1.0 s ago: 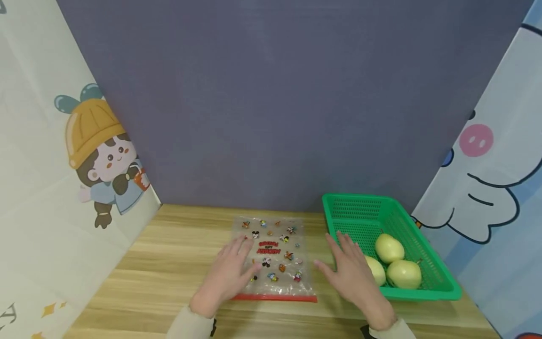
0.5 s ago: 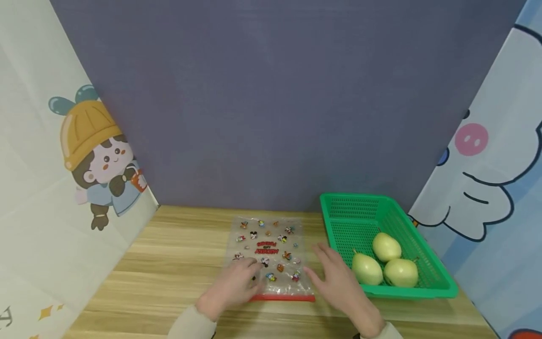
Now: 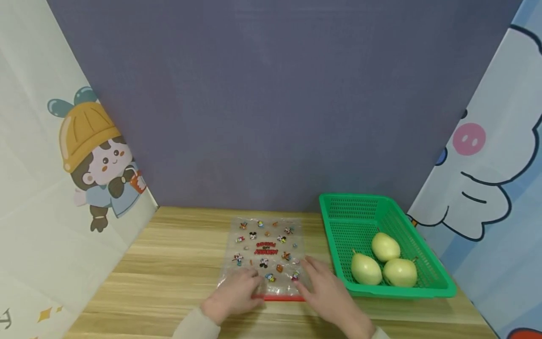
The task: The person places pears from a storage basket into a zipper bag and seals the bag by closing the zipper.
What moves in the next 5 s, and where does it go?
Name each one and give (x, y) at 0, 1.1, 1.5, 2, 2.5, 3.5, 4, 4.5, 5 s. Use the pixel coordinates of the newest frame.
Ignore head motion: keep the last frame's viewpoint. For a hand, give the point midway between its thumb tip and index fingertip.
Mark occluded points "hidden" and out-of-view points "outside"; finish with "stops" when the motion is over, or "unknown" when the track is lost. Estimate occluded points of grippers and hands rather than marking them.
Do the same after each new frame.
clear printed zipper bag with red seal: (266, 259) (265, 260) (266, 259) (267, 257) (266, 255) (272, 246) stops
left hand: (264, 303) (265, 303) (265, 299) (263, 291) (262, 281) (260, 252) (263, 251) (267, 248) (269, 246)
right hand: (298, 273) (299, 303) (301, 301) (303, 290) (306, 280) (308, 258) (293, 269) (297, 267) (305, 266)

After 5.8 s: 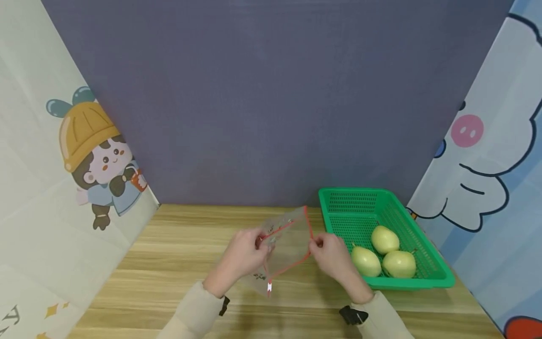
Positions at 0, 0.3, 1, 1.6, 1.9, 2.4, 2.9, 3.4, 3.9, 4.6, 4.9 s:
left hand: (269, 247) (271, 246) (267, 242) (256, 238) (264, 242) (272, 239) stops
right hand: (313, 248) (313, 247) (304, 250) (324, 251) (324, 252) (323, 251) (329, 245) (347, 242) (360, 243) (360, 252) (359, 254)

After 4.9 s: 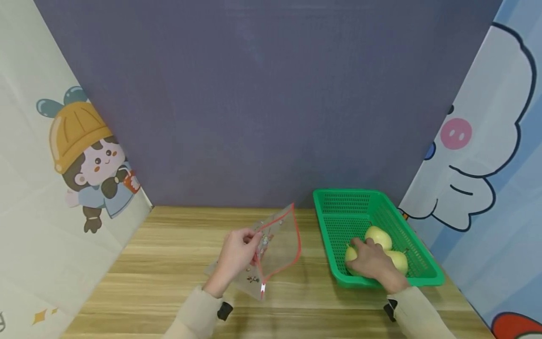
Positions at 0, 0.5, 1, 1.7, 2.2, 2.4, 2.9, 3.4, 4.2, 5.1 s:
yellow pear: (357, 260) (356, 259) (356, 251) (357, 241) (356, 238) (354, 237) (346, 238) (332, 240) (316, 238) (291, 241)
right hand: (353, 254) (352, 256) (354, 250) (354, 238) (355, 233) (355, 231) (346, 229) (332, 230) (315, 229) (286, 239)

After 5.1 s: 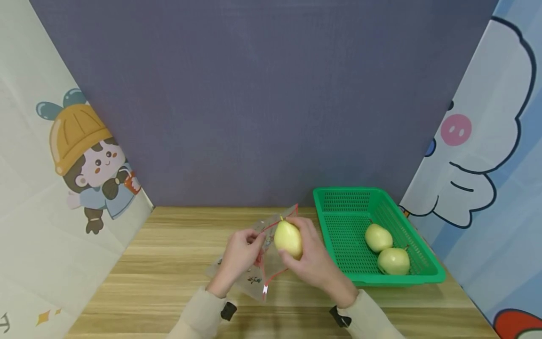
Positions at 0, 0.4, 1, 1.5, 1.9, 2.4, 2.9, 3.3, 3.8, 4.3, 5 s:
yellow pear: (290, 240) (286, 244) (284, 249) (284, 254) (285, 259) (285, 261) (285, 262) (285, 263) (257, 276) stops
right hand: (285, 238) (281, 244) (279, 250) (279, 255) (279, 259) (277, 264) (280, 264) (282, 265) (287, 264) (288, 258) (311, 240)

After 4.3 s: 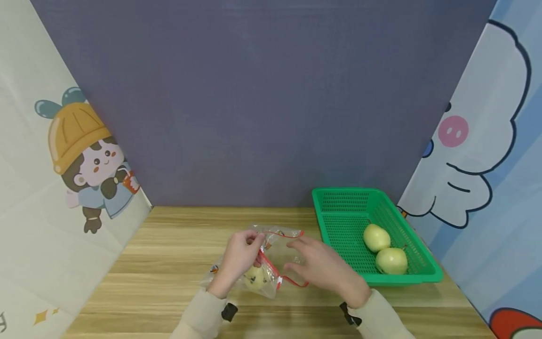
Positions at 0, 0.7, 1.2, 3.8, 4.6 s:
yellow pear: (391, 261) (391, 261) (391, 261) (386, 260) (380, 247)
right hand: (287, 258) (311, 240) (338, 229) (377, 261) (374, 244)

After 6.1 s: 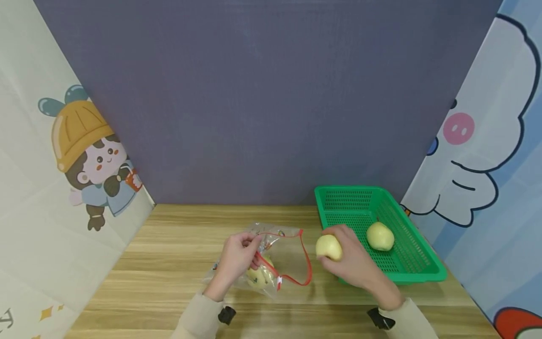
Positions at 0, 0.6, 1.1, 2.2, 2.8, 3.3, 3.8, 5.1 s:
yellow pear: (330, 249) (312, 251) (298, 255) (281, 256) (277, 267) (275, 276) stops
right hand: (324, 248) (307, 249) (294, 252) (279, 250) (279, 250) (286, 256) (314, 237) (351, 216)

